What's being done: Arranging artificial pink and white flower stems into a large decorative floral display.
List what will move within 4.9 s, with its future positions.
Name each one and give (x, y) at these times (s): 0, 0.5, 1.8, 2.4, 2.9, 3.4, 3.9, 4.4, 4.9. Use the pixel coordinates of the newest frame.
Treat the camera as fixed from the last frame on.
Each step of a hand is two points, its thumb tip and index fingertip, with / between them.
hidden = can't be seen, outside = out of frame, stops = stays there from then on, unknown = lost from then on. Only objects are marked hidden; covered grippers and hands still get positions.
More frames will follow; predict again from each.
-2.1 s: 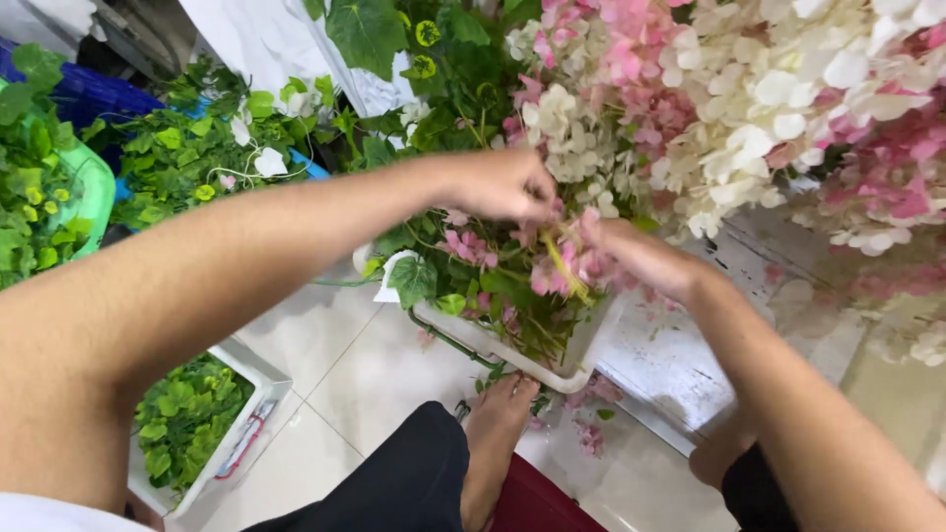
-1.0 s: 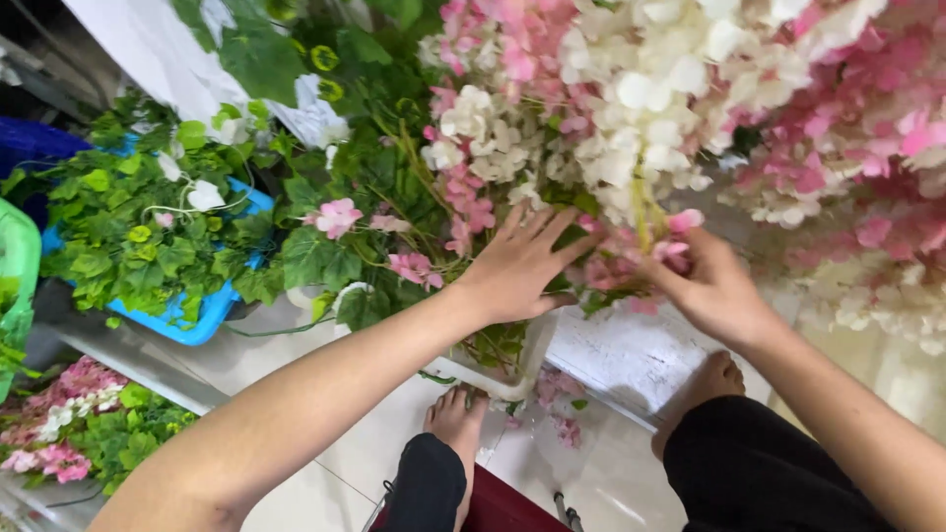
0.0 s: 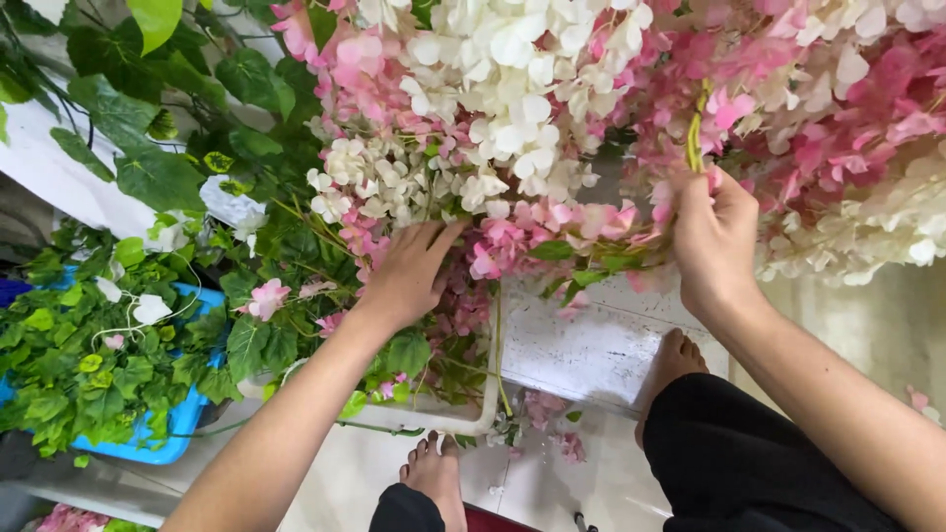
pink artificial flower stem: (569, 236) (523, 269) (464, 296) (458, 335) (449, 342) (452, 395) stops
white artificial flower stem: (370, 177) (370, 177) (370, 177) (370, 177) (370, 177) (370, 177) (370, 177) (370, 177) (368, 234)
left hand: (439, 275)/(460, 220) (418, 266)/(407, 210) (371, 381)/(352, 345) (347, 369)/(347, 352) (354, 365)/(353, 362) (352, 364)/(348, 358) (357, 374)/(341, 364) (309, 340)/(312, 350) (333, 354)/(335, 356)
right hand: (699, 174)/(666, 199) (606, 224)/(601, 246) (354, 316)/(390, 292) (372, 404)/(405, 375) (375, 360)/(377, 346) (373, 347)/(385, 336) (370, 362)/(387, 345) (373, 355)/(369, 345) (374, 316)/(394, 313)

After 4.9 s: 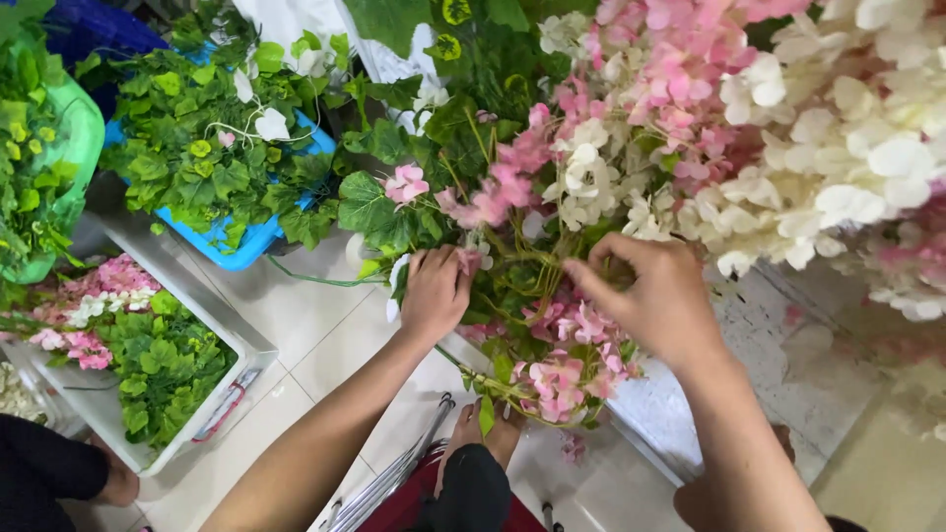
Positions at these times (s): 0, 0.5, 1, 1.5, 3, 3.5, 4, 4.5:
white artificial flower stem: (591, 177) (600, 189) (660, 193) (595, 197) (621, 227) (602, 190) (771, 56) (562, 187)
left hand: (464, 268)/(463, 271) (462, 263)/(462, 270) (495, 277)/(473, 250) (506, 244)/(522, 248) (533, 245)/(554, 216) (625, 265)/(598, 239) (636, 243)/(608, 146) (604, 257)/(608, 198)
right hand: (575, 272)/(593, 280) (609, 268)/(634, 304) (783, 189)/(751, 246) (583, 263)/(559, 252) (654, 257)/(646, 218) (661, 234)/(655, 204) (770, 161)/(711, 137) (633, 232)/(640, 191)

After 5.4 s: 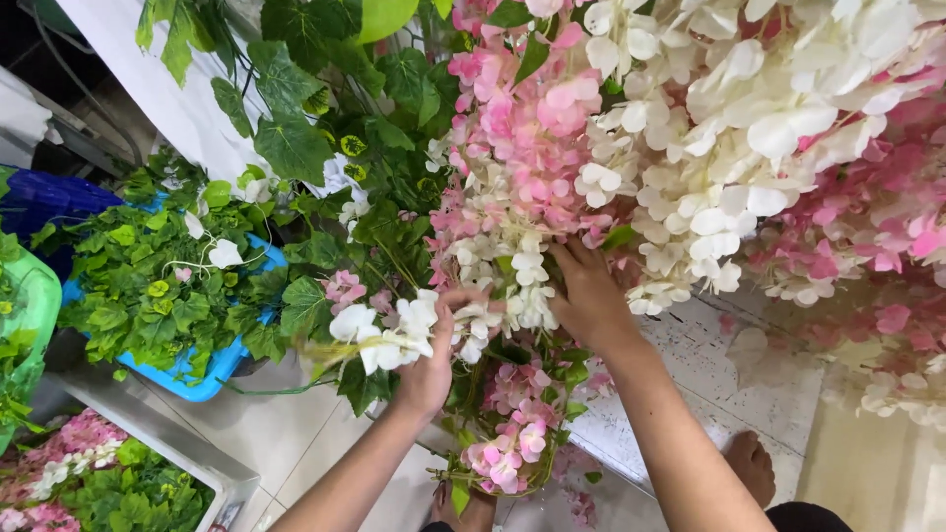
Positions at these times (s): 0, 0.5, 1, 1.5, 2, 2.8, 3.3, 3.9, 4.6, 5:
white artificial flower stem: (451, 318) (501, 360) (459, 313) (494, 293) stops
left hand: (451, 303)/(481, 328) (515, 373)/(523, 344) (420, 324)/(433, 310) (506, 353)/(498, 345) (541, 117)/(495, 70) (614, 155)/(618, 127) (583, 197)/(560, 108) (510, 125)/(494, 119) (530, 190)/(527, 170) (608, 287)/(617, 242)
right hand: (557, 292)/(545, 252) (542, 252)/(551, 220) (672, 197)/(676, 158) (600, 212)/(594, 195) (554, 133)/(535, 108) (568, 87)/(597, 89) (657, 71)/(697, 47) (628, 133)/(662, 147) (718, 122)/(764, 109) (764, 169)/(776, 156)

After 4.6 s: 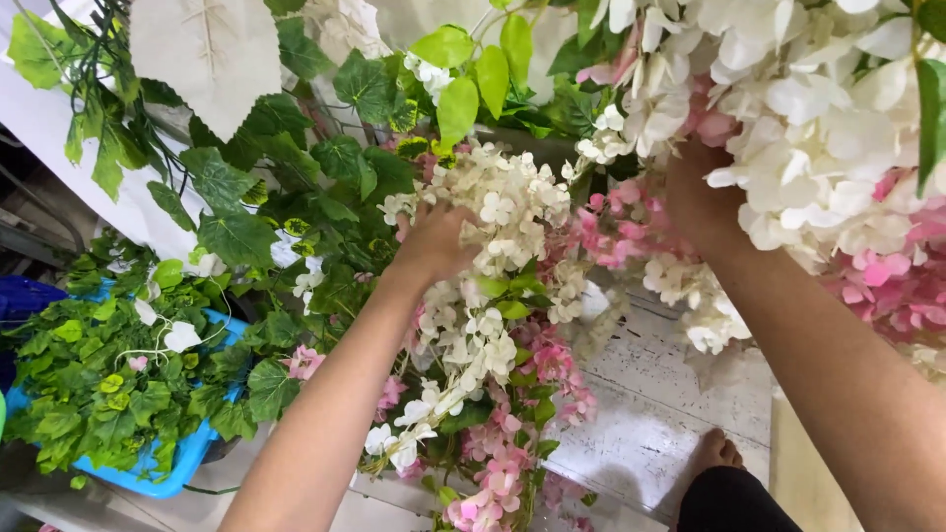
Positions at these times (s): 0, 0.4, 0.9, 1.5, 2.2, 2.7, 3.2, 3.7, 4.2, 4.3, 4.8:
left hand: (482, 244)/(476, 223) (573, 327)/(574, 280) (520, 322)/(503, 284) (521, 339)/(523, 292) (514, 344)/(541, 322) (515, 338)/(537, 318) (495, 329)/(507, 298) (433, 320)/(449, 284) (430, 332)/(444, 297) (430, 333)/(444, 300) (451, 330)/(477, 290)
right hand: (645, 160)/(684, 141) (696, 189)/(704, 175) (583, 281)/(585, 273) (656, 268)/(661, 266) (526, 276)/(532, 280) (594, 204)/(610, 190) (592, 251)/(601, 209) (575, 278)/(575, 233) (539, 304)/(554, 253) (538, 303)/(542, 256) (536, 311)/(536, 261)

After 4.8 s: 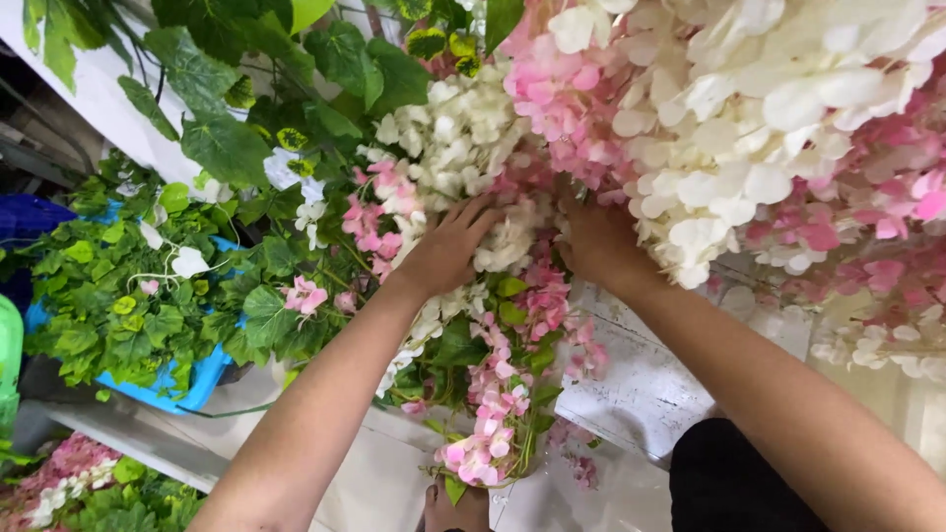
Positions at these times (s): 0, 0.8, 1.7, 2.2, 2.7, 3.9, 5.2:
white artificial flower stem: (436, 313) (436, 313) (409, 231) (437, 237) (470, 223) (485, 229) (430, 320)
left hand: (469, 260)/(500, 218) (399, 342)/(400, 312) (284, 244)/(309, 302) (349, 263)/(353, 301) (317, 309)/(314, 289) (345, 319)/(338, 302) (308, 344)/(358, 360)
right hand: (562, 246)/(568, 191) (447, 328)/(421, 285) (420, 254)/(424, 244) (386, 293)/(355, 246) (373, 296)/(373, 280) (332, 316)/(323, 303) (439, 254)/(446, 221)

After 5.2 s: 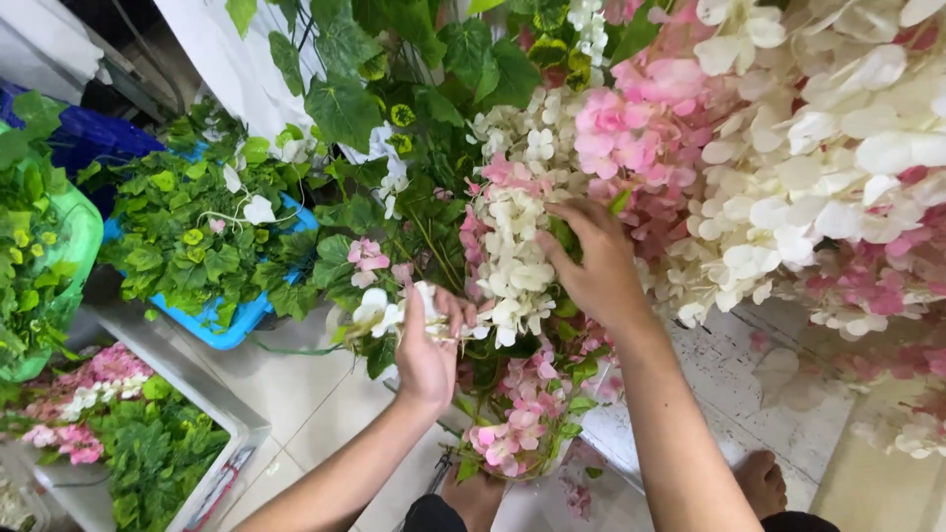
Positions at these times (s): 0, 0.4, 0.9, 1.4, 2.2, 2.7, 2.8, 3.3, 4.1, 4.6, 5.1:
white artificial flower stem: (495, 296) (492, 299) (502, 288) (506, 293) (500, 306) (500, 313) (502, 312) (510, 276) (637, 199) (798, 187) (690, 160)
left hand: (404, 284)/(442, 308) (389, 276)/(436, 313) (389, 251)/(434, 307) (371, 256)/(417, 290) (353, 281)/(396, 316) (393, 261)/(422, 302) (392, 261)/(421, 300) (435, 214)/(488, 250) (654, 315)/(617, 217) (543, 352)/(567, 316) (464, 274)/(486, 255)
right hand: (535, 231)/(543, 205) (555, 239)/(559, 217) (587, 232)/(594, 219) (595, 237)/(597, 222) (617, 257)/(618, 202) (577, 276)/(528, 223) (577, 275)/(533, 233) (614, 281)/(569, 241) (688, 259)/(684, 233) (731, 253)/(720, 253) (695, 259)/(702, 267)

